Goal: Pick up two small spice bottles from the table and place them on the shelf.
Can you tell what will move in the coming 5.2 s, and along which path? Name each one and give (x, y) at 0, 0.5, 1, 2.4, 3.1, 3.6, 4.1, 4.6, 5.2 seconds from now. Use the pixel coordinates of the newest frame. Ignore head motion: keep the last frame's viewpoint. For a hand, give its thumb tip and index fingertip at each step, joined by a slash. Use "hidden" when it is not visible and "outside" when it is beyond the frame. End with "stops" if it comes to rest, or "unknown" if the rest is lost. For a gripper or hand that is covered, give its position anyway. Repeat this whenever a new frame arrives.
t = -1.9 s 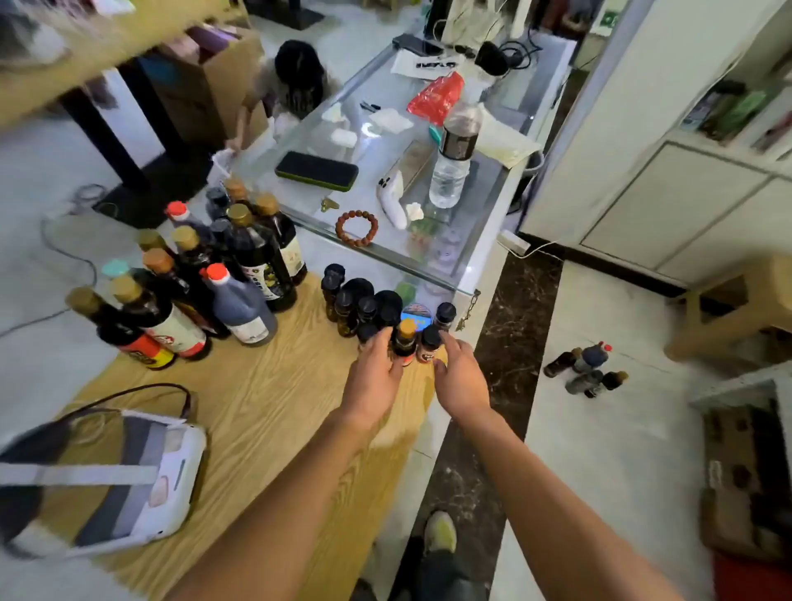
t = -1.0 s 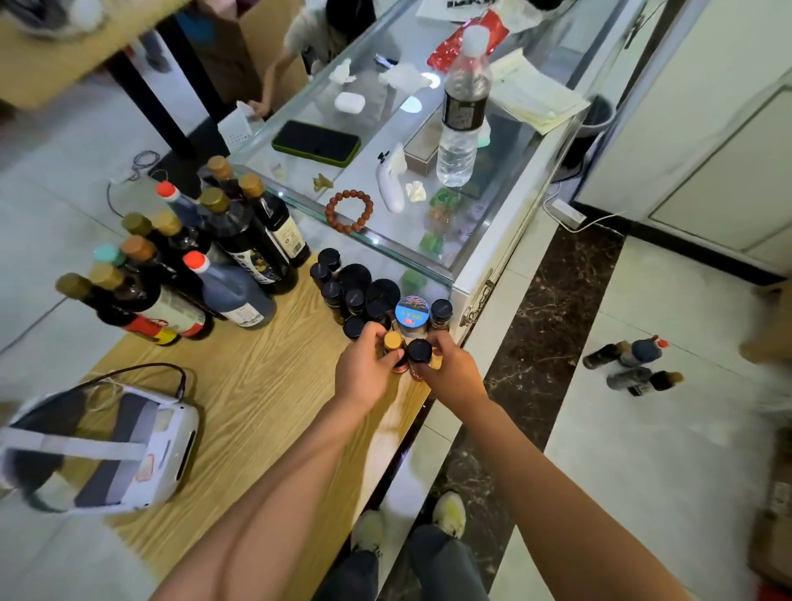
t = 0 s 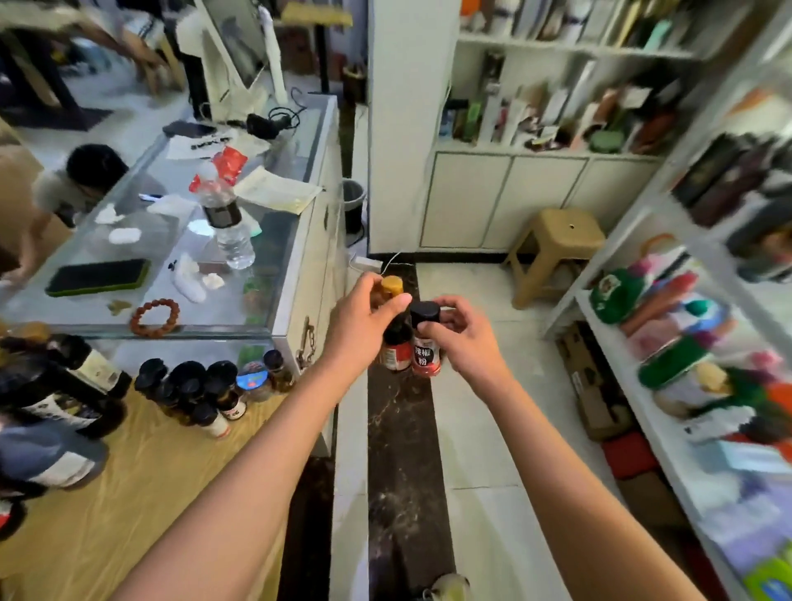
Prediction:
small gold-capped sauce bottle: (395, 330) (702, 279) outside outside outside outside outside outside outside
black-capped chili powder jar: (426, 338) (724, 300) outside outside outside outside outside outside outside
left hand: (408, 293)/(393, 287) (772, 224)/(714, 220) outside outside outside outside outside outside outside
right hand: (422, 326)/(428, 307) (737, 278)/(754, 263) outside outside outside outside outside outside outside

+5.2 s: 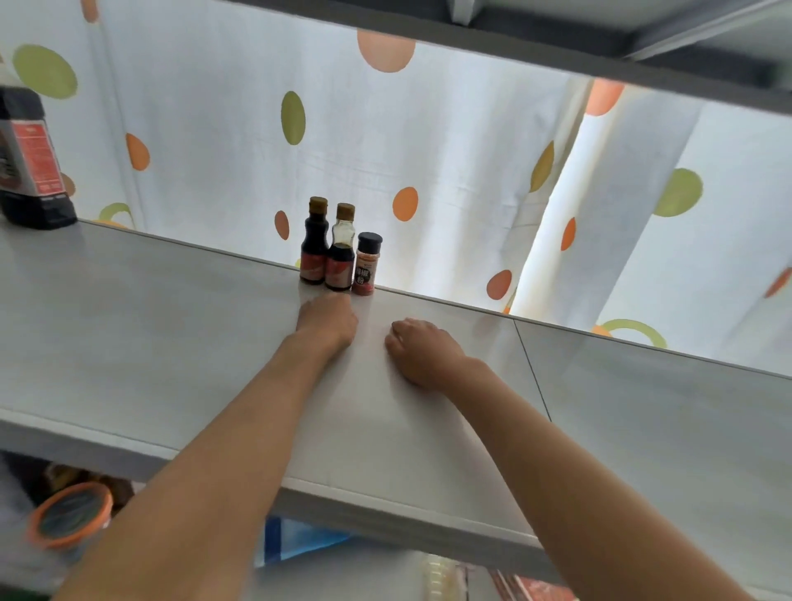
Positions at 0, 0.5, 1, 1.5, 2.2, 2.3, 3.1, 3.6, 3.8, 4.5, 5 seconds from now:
left hand: (352, 308)/(345, 311) (411, 424)/(393, 383) unknown
right hand: (391, 334)/(400, 342) (443, 441)/(419, 404) outside unknown

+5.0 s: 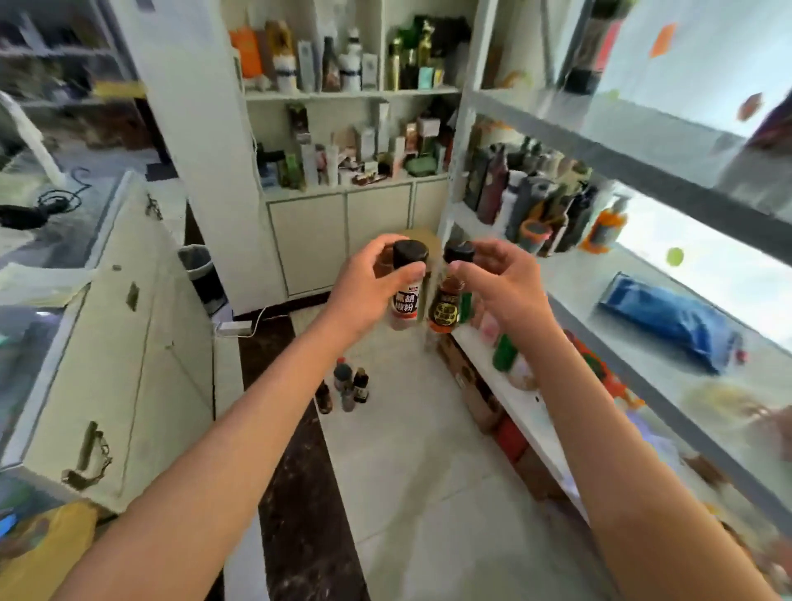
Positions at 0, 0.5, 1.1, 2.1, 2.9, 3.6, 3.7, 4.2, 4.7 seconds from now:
black-capped pepper jar: (407, 285) (681, 204) (768, 130) (770, 132) (776, 121) stops
small amber oil bottle: (449, 289) (722, 209) outside (789, 144) outside outside stops
left hand: (423, 269)/(416, 245) (719, 179)/(716, 158) outside/(790, 95) (762, 149)/(765, 127) (766, 131)/(767, 121) (765, 137)/(766, 132) (764, 138)/(766, 132) (752, 151)/(740, 136) (734, 179)/(716, 173)
right hand: (450, 268)/(457, 248) (749, 177)/(754, 157) outside (770, 165)/(781, 159) (784, 142)/(786, 140) outside outside (769, 151)/(779, 154) (747, 180)/(753, 190)

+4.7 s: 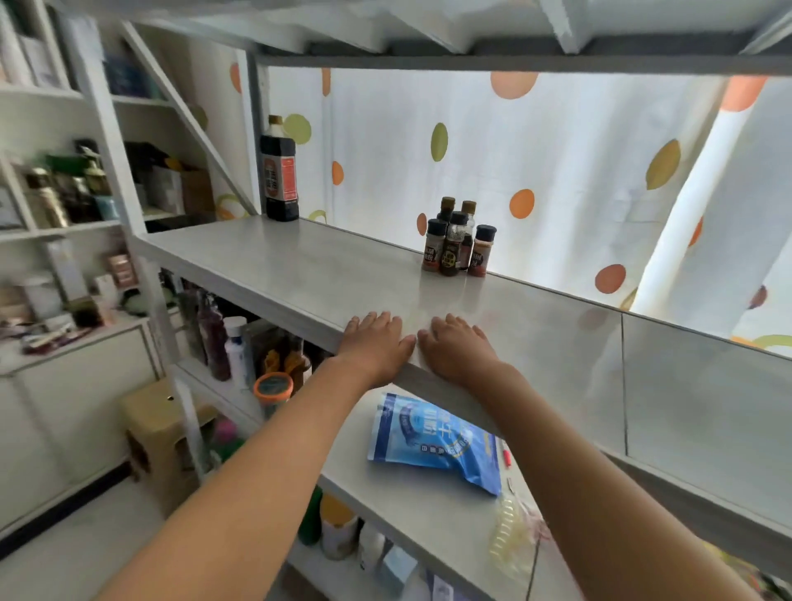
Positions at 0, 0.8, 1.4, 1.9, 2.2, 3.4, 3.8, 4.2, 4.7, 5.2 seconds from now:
small amber oil bottle: hidden hidden hidden hidden hidden hidden hidden hidden outside (282, 565)
small white-labeled vinegar bottle: hidden hidden hidden hidden hidden hidden hidden hidden outside (336, 529)
left hand: (410, 333)/(397, 320) outside unknown
right hand: (422, 330)/(434, 329) outside/(165, 598) unknown

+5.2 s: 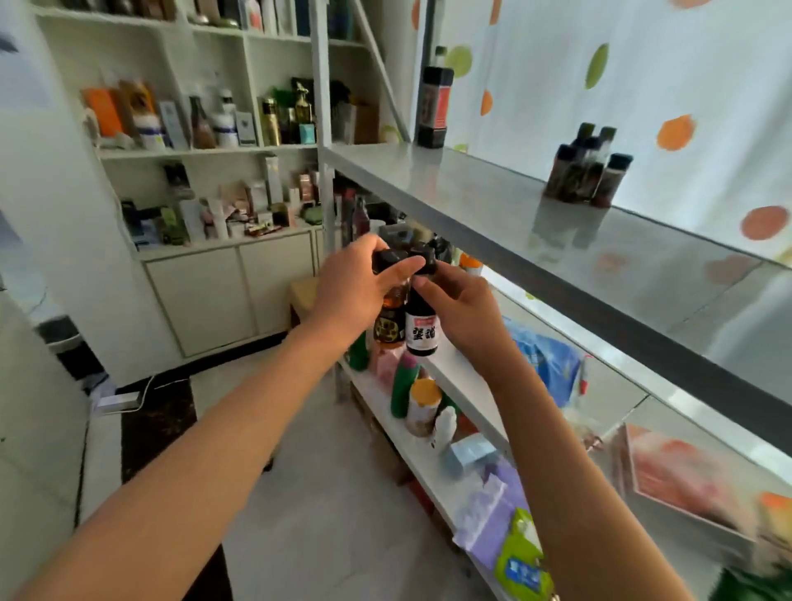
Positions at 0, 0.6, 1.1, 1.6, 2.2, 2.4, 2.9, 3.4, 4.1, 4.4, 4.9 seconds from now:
small amber oil bottle: (389, 305) (499, 178) (538, 169) (542, 178) (546, 169) (547, 169) (549, 168) stops
small white-labeled vinegar bottle: (422, 305) (526, 185) (563, 180) (567, 184) (595, 177) (596, 177) (603, 177) stops
left hand: (427, 257)/(392, 261) (538, 124)/(511, 137) (575, 129)/(555, 137) (550, 177)/(544, 160) (549, 182)/(542, 169) (548, 182)/(542, 169) (548, 182)/(543, 170) (549, 179)/(544, 168) (539, 191)/(527, 174) (522, 204)/(514, 209) (502, 259)/(512, 230)
right hand: (419, 278)/(409, 276) (533, 154)/(524, 152) (566, 155)/(563, 161) (559, 185)/(563, 170) (582, 182)/(590, 168) (582, 178)/(592, 168) (590, 184)/(603, 178) (595, 192)/(607, 179) (587, 207)/(595, 213) (572, 219)/(584, 224) (541, 256)/(563, 243)

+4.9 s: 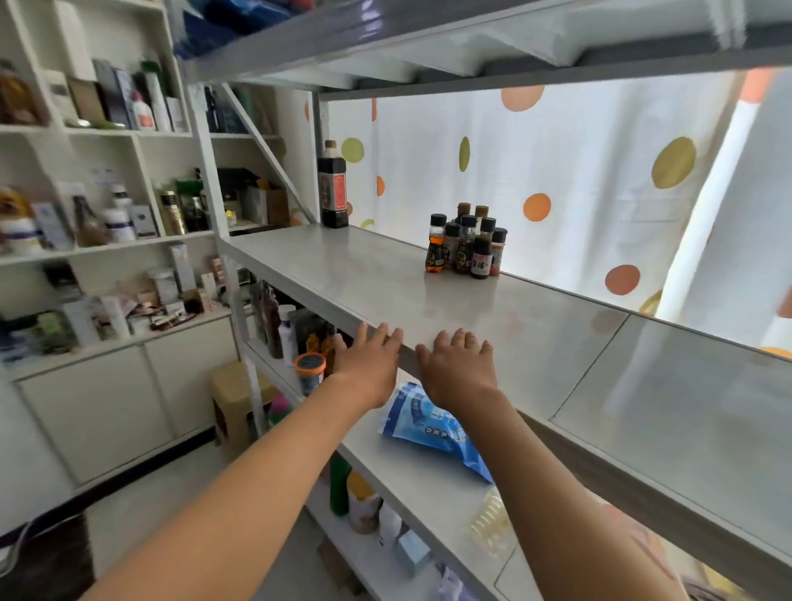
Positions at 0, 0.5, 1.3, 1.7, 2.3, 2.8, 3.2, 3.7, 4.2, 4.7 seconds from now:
small amber oil bottle: hidden hidden hidden hidden hidden hidden hidden hidden outside (40, 580)
small amber oil bottle: hidden hidden hidden hidden hidden hidden hidden hidden outside (63, 585)
left hand: (389, 355)/(397, 322) (209, 434)/(211, 376) unknown
right hand: (425, 349)/(448, 329) (242, 427)/(261, 385) unknown

